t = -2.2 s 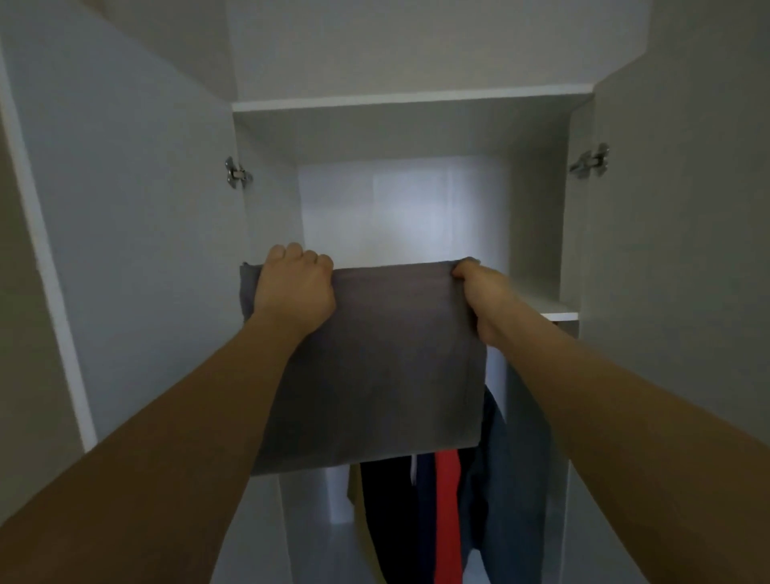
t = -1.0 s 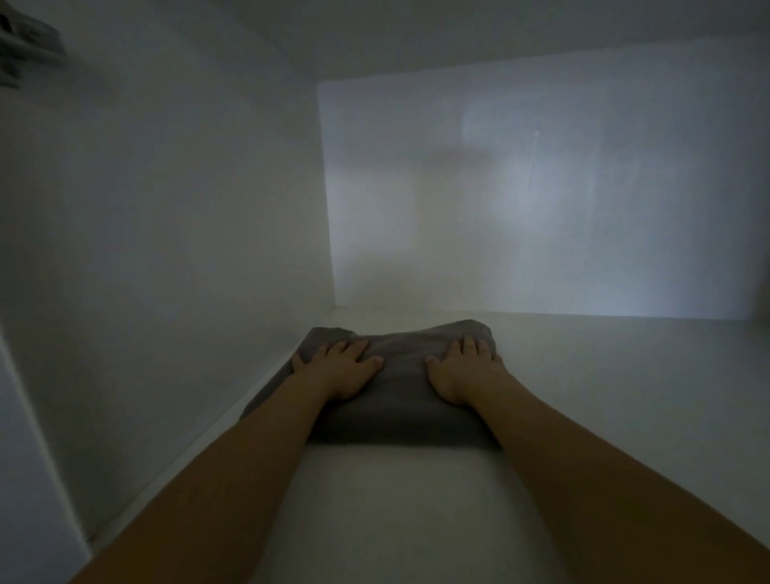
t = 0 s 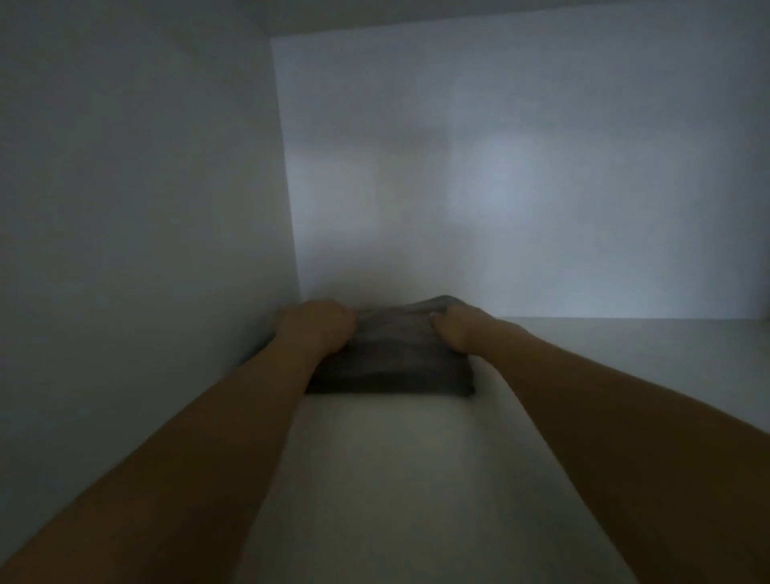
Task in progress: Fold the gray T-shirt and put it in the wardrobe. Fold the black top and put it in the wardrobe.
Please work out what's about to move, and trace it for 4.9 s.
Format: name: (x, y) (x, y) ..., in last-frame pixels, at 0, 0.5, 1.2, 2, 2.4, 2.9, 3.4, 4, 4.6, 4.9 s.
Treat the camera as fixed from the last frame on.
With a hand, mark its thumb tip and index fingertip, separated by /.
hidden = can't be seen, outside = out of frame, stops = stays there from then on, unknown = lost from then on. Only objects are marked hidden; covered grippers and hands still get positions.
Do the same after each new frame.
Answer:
folded gray T-shirt: (379, 349) (337, 359) hidden hidden hidden hidden hidden hidden hidden hidden
left hand: (351, 307)/(334, 309) (679, 360)/(635, 328) unknown
right hand: (432, 316)/(444, 319) outside unknown

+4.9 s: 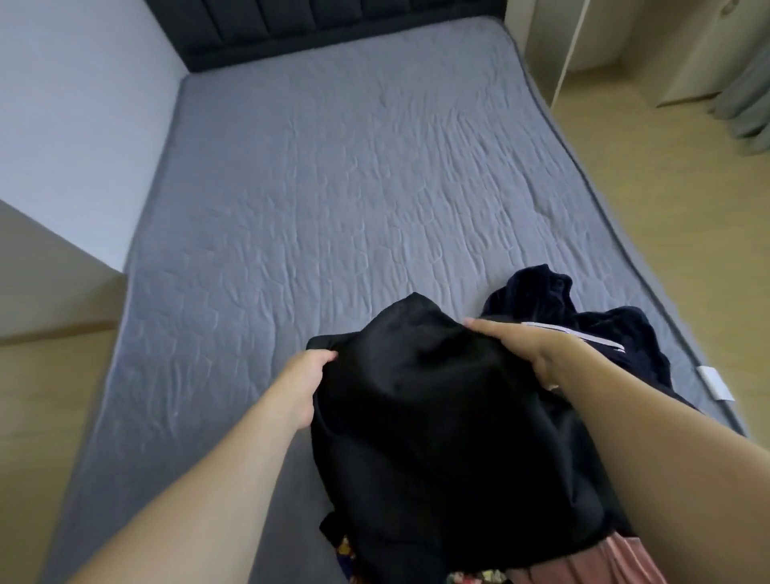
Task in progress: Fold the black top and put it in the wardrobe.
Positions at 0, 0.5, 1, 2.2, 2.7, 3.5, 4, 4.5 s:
black top with teddy bear print: (445, 440) (108, 333) (166, 463) (201, 534) (196, 537) (284, 435) (268, 405) (287, 391)
left hand: (341, 359)/(351, 364) outside (57, 472)/(87, 448) outside (117, 522)/(121, 529) (243, 404)/(231, 374) (184, 330)/(183, 327) (230, 320)/(228, 320)
right hand: (461, 328)/(469, 364) (154, 215)/(146, 202) (213, 367)/(215, 381) (199, 425)/(192, 397) (218, 443)/(230, 434) (319, 359)/(333, 319) (295, 327)/(294, 292) (300, 314)/(302, 298)

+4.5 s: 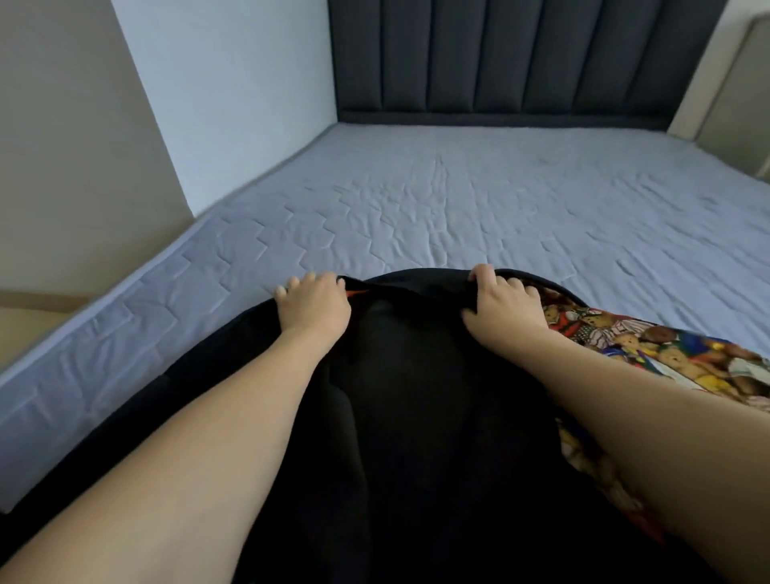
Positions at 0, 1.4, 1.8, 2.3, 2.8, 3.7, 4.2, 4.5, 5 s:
black top with teddy bear print: (415, 446) (552, 538) outside (655, 477) (645, 394) outside outside outside outside
left hand: (336, 280)/(326, 290) (555, 323)/(566, 320) (548, 336)/(553, 334) (593, 223)/(564, 214) (598, 116)/(585, 143) outside outside unknown
right hand: (465, 302)/(476, 275) outside outside outside (736, 281)/(727, 282) outside outside outside/(479, 487) outside/(543, 529)

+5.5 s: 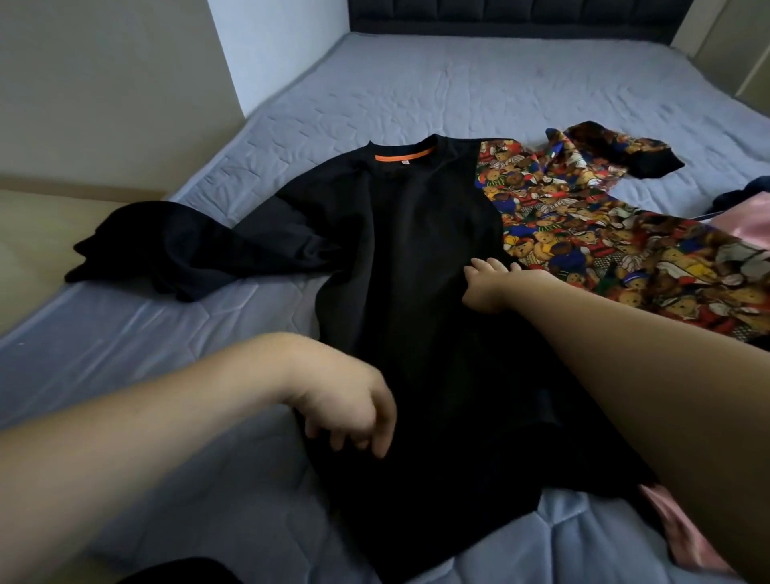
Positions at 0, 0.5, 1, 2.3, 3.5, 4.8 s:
black top with teddy bear print: (433, 331) (419, 315) (391, 278) (403, 265) (339, 291) (374, 286)
left hand: (351, 425)/(368, 457) (276, 238)/(290, 281) (194, 231)/(186, 250) (302, 167)/(285, 164) (186, 239)/(186, 246) (467, 195)/(448, 178)
right hand: (460, 293)/(461, 263) (346, 244)/(363, 231) (312, 231)/(328, 220) (438, 168)/(457, 162) (352, 209)/(370, 197) (587, 161)/(590, 165)

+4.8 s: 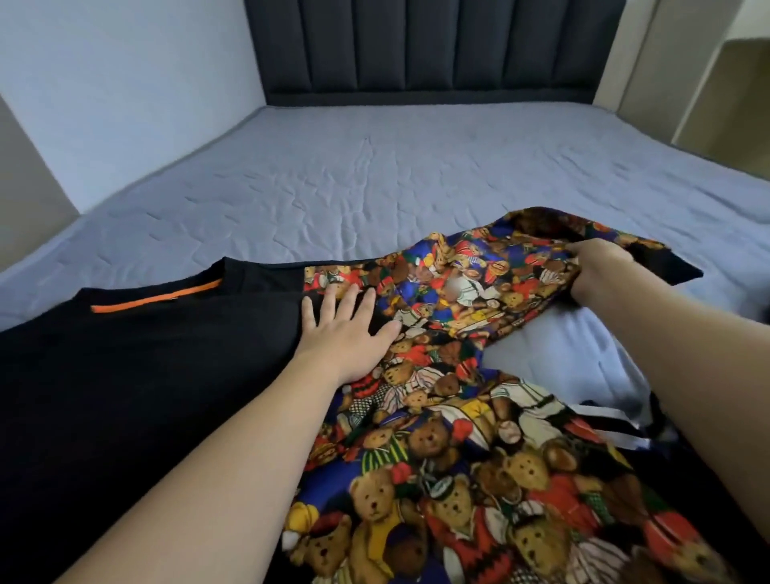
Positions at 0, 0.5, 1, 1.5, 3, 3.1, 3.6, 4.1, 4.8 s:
black top with teddy bear print: (259, 494) (219, 497) (177, 552) (167, 549) (204, 496) (206, 492) (187, 501) (189, 501) (159, 500)
left hand: (398, 320)/(370, 287) (115, 270)/(156, 295) (10, 430)/outside outside (71, 340)/(60, 315) (73, 345)/(76, 311) (65, 362)/(77, 338) (96, 360)/(67, 355) (83, 376)/(63, 380)
right hand: (564, 247)/(566, 249) (319, 192)/(305, 162) (258, 367)/(286, 331) (289, 365)/(322, 321) (240, 288)/(246, 265) (243, 299)/(241, 284) (233, 310)/(229, 294) (228, 308)/(225, 306) (158, 315)/(243, 320)

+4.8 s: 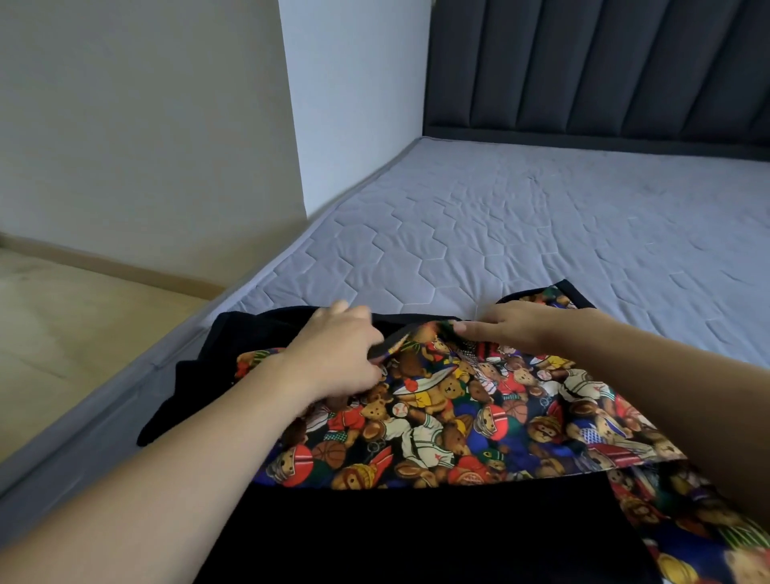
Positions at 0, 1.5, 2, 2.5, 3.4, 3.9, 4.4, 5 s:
black top with teddy bear print: (433, 494) (446, 444) (450, 497) outside (533, 531) (461, 459) (435, 499) (433, 439)
left hand: (378, 364)/(365, 364) (354, 270)/(325, 291) (436, 380)/(405, 332) unknown
right hand: (455, 327)/(479, 342) (546, 248)/(572, 246) (563, 396)/(570, 355) outside outside (572, 325)/(586, 323) (583, 345)/(610, 326) (649, 253)/(663, 266)

